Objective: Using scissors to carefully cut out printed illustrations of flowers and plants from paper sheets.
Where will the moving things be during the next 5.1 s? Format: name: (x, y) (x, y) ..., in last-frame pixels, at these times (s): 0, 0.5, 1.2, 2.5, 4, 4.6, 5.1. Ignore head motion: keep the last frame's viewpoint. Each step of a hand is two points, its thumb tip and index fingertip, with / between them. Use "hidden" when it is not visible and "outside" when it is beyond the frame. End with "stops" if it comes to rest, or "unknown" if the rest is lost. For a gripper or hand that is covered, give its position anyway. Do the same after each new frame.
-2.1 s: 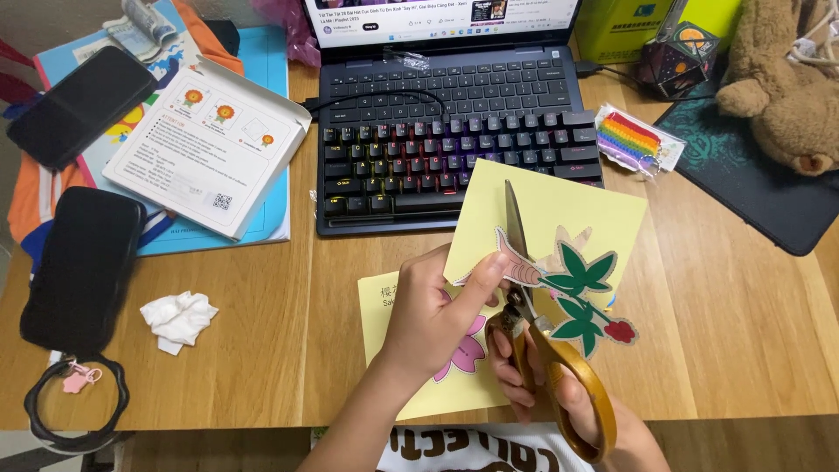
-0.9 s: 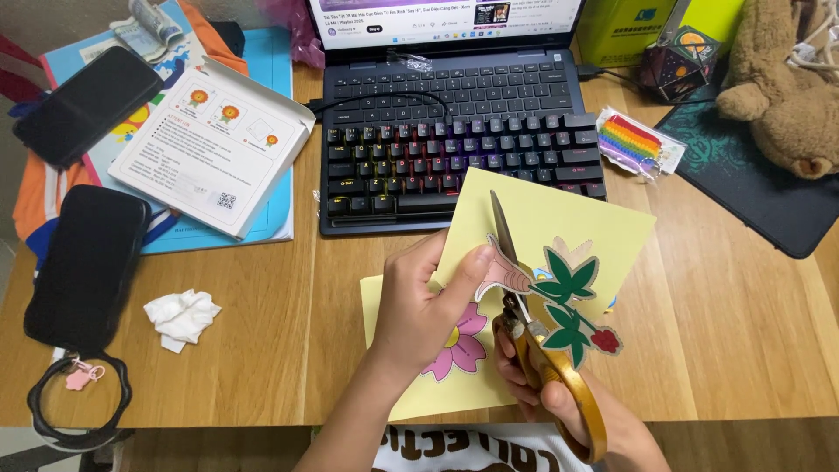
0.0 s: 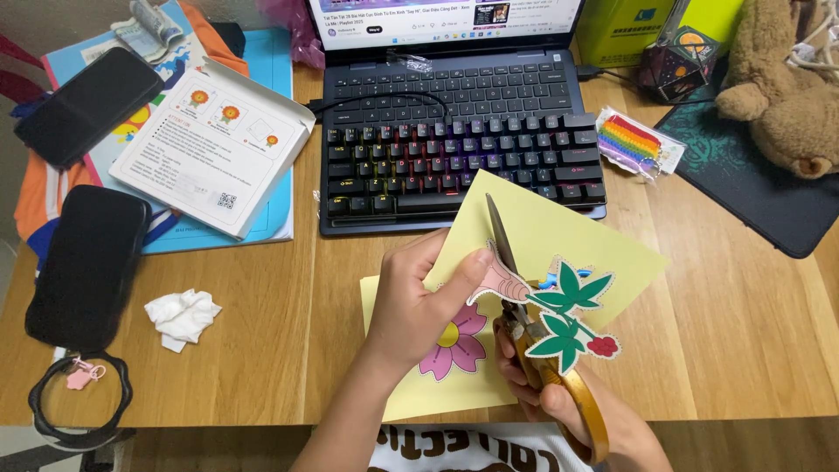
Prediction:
large gold-handled scissors: (524, 330) (526, 326) (526, 324) (534, 327) (551, 363) (650, 250) (719, 258)
yellow sheet with ginseng plant picture: (537, 262) (542, 255) (538, 261) (523, 264) (446, 207) (487, 314) (533, 233)
left hand: (485, 254)/(487, 272) (490, 262)/(495, 263) (488, 253)/(499, 263) (479, 250)/(479, 274) (394, 180)/(405, 200) (496, 276)/(499, 249) (543, 324)/(530, 276)
right hand: (554, 387)/(495, 364) (551, 386)/(503, 364) (553, 388)/(496, 362) (557, 392)/(527, 389) (614, 432)/(513, 395) (532, 304)/(585, 288) (564, 255)/(599, 274)

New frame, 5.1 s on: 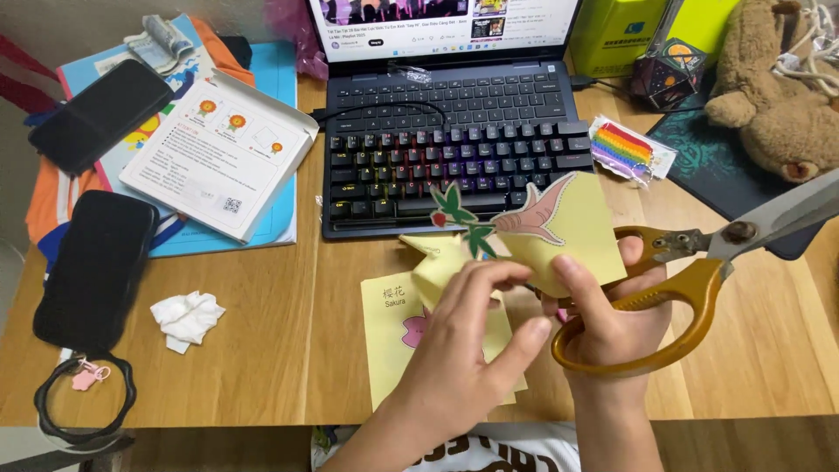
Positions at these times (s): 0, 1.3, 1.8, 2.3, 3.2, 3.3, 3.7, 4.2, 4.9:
large gold-handled scissors: (708, 257) (696, 249) (704, 298) (545, 360) (559, 319) (559, 319) (557, 319) (552, 317) (551, 322)
yellow sheet with ginseng plant picture: (531, 236) (524, 252) (485, 236) (524, 214) (544, 224) (543, 224) (537, 221) (524, 220) (513, 215)
left hand: (540, 321)/(528, 276) (517, 286)/(515, 249) (465, 221)/(463, 242) (502, 200)/(485, 220) (531, 231)/(503, 255) (530, 232)/(502, 255) (524, 229)/(498, 254) (518, 223)/(499, 246) (508, 225)/(506, 216)
right hand: (561, 256)/(595, 274) (555, 285)/(597, 286) (602, 347)/(618, 322) (545, 417)/(512, 395) (560, 365)/(513, 350) (561, 364)/(510, 346) (560, 370)/(514, 350) (565, 371)/(520, 355) (568, 370)/(521, 361)

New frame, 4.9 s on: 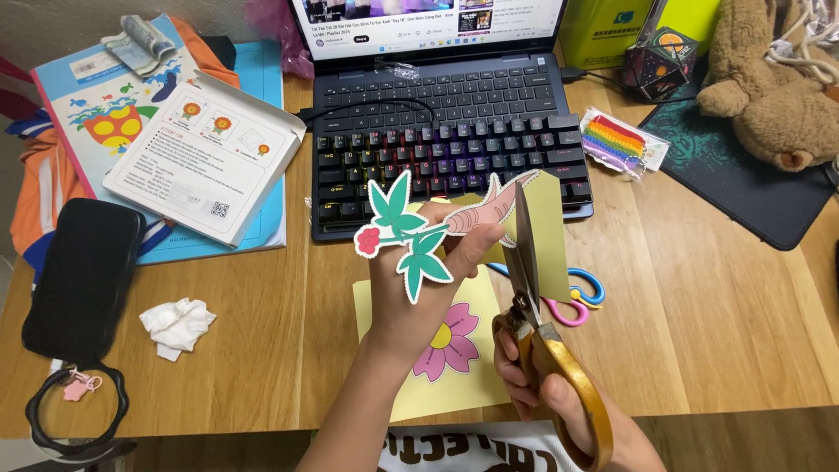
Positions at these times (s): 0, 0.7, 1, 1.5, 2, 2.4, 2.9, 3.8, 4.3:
left hand: (489, 231)/(488, 220) (497, 243)/(500, 242) (492, 239)/(497, 253) (492, 240)/(496, 254) (495, 242)/(497, 263) (492, 248)/(491, 260) (492, 247)/(496, 261) (487, 252)/(475, 275) (481, 256)/(465, 283)

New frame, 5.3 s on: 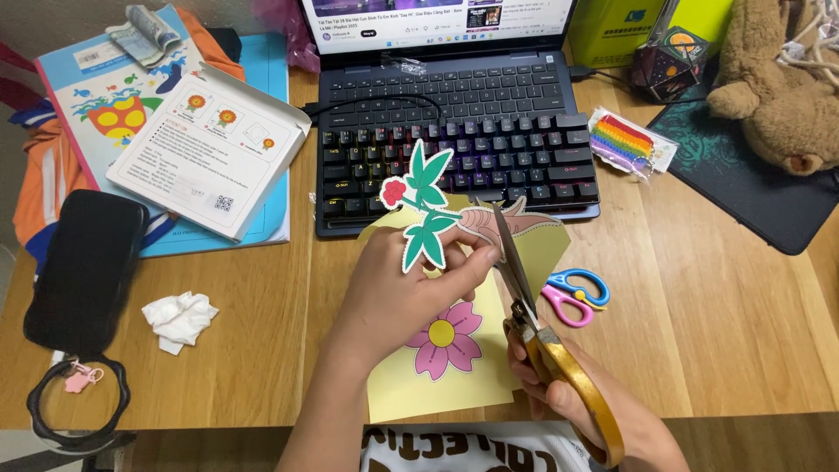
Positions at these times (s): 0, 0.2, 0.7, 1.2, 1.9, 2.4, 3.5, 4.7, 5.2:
left hand: (483, 253)/(457, 283) (486, 254)/(462, 281) (491, 255)/(466, 275) (487, 244)/(459, 271) (490, 244)/(467, 274) (494, 240)/(477, 280) (493, 246)/(484, 275) (495, 254)/(486, 282) (492, 256)/(484, 281)
right hand: (548, 385)/(506, 363) (547, 382)/(502, 361) (559, 387)/(500, 364) (553, 383)/(505, 370) (568, 386)/(501, 371) (569, 371)/(502, 368) (550, 380)/(497, 346) (509, 359)/(496, 352) (519, 361)/(505, 369)

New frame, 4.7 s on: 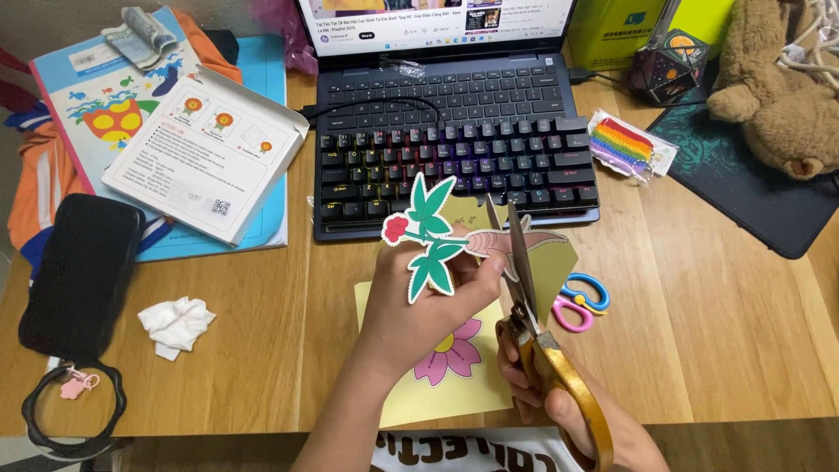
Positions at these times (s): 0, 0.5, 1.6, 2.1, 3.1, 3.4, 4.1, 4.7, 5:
large gold-handled scissors: (535, 333) (534, 337) (544, 333) (527, 338) (524, 340) stops
yellow sheet with ginseng plant picture: (496, 246) (494, 249) (496, 245) (498, 274) stops
left hand: (496, 262)/(487, 290) (492, 264)/(485, 289) (414, 283)/(397, 182) (477, 258)/(471, 265) (480, 273)/(472, 282) (478, 271)/(473, 280) (473, 268)/(473, 279) (471, 263)/(475, 284) (469, 259)/(475, 278)
right hand: (510, 365)/(497, 358) (519, 367)/(505, 375) (589, 396)/(509, 371) (564, 393)/(492, 380) (563, 390)/(492, 383) (561, 392)/(491, 381) (534, 397)/(487, 385) (545, 399)/(488, 365) (545, 399)/(484, 374)

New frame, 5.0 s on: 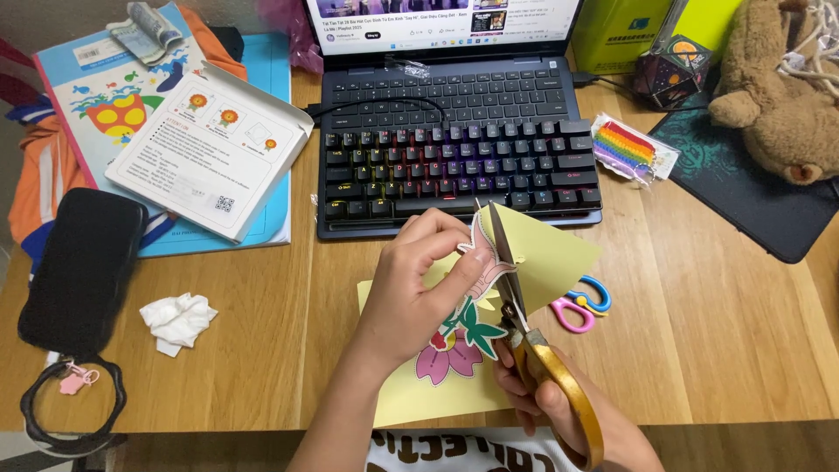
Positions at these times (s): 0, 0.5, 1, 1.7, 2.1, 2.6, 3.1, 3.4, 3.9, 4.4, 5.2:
large gold-handled scissors: (526, 334) (526, 333) (531, 332) (536, 335) (536, 335) (537, 330) (533, 329) (533, 328) (531, 333) (531, 331) (534, 296)
yellow sheet with ginseng plant picture: (505, 267) (501, 272) (499, 279) (497, 287) (500, 286) (503, 283) (501, 282) (501, 282) (501, 286) (501, 288) (508, 257)
left hand: (481, 249)/(485, 269) (484, 253)/(479, 272) (486, 254)/(487, 269) (491, 265)/(487, 280) (493, 263)/(490, 281) (497, 263)/(493, 284) (484, 253)/(484, 269) (489, 255)/(487, 269) (490, 259)/(488, 272) (489, 260)/(490, 272) (500, 222)/(495, 237)
right hand: (552, 389)/(490, 367) (548, 389)/(496, 364) (552, 384)/(503, 366) (536, 385)/(510, 375) (561, 387)/(506, 371) (565, 381)/(510, 369) (554, 382)/(512, 348) (551, 383)/(513, 349) (556, 385)/(504, 374) (558, 389)/(512, 382) (558, 339)/(498, 331)

